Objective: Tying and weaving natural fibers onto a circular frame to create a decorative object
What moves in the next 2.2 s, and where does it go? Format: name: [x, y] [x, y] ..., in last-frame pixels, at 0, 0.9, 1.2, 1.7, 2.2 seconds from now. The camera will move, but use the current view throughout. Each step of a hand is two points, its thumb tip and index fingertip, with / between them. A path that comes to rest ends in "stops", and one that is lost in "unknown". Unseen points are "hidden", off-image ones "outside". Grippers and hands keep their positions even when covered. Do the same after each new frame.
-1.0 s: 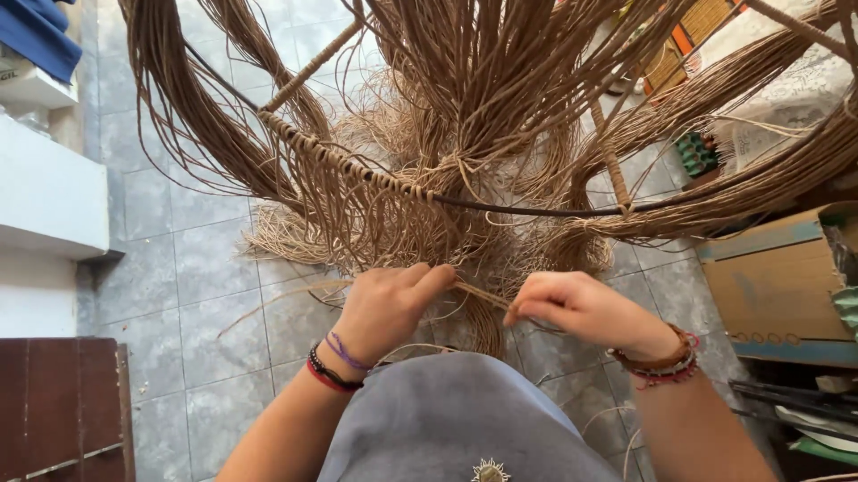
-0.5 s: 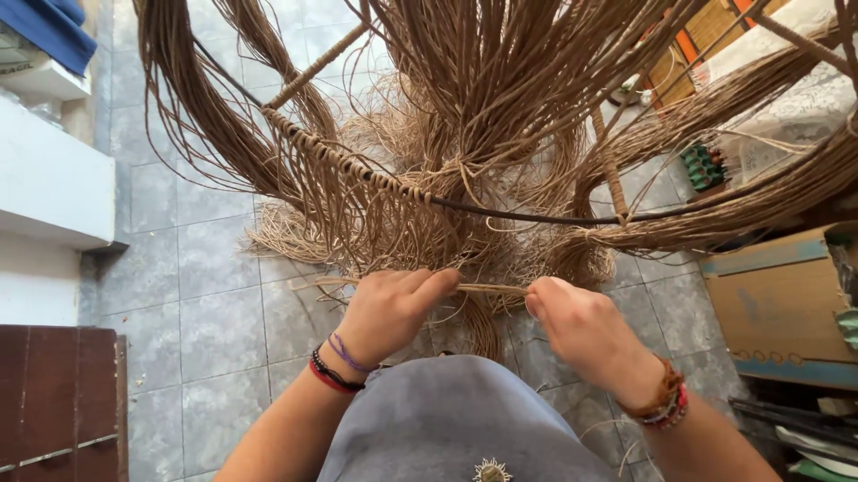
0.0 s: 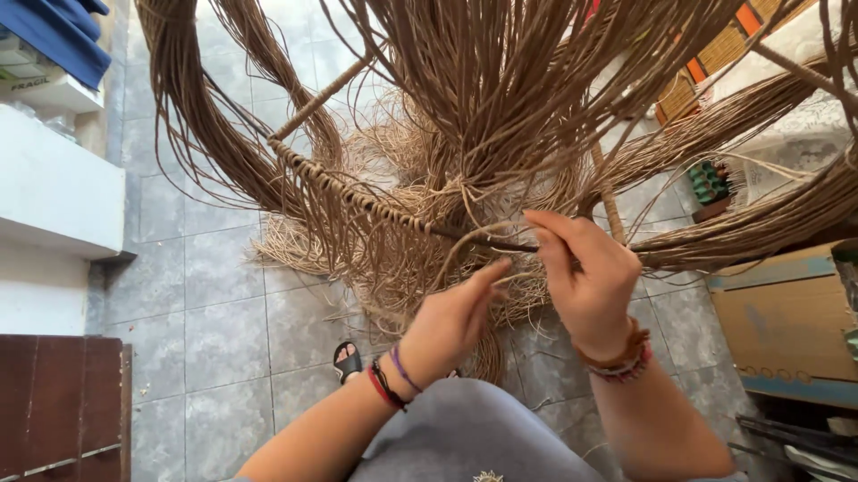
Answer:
tan fiber strands: [472, 238] [508, 281] [535, 274] [509, 270] [514, 294]
left hand: [489, 296]/[505, 264] [509, 321]/[490, 325] [539, 275]/[538, 267] [515, 297]/[509, 279] [509, 314]/[497, 308]
right hand: [542, 229]/[531, 216] [521, 298]/[497, 282] [529, 292]/[539, 298] [515, 290]/[510, 284] [534, 287]/[535, 287]

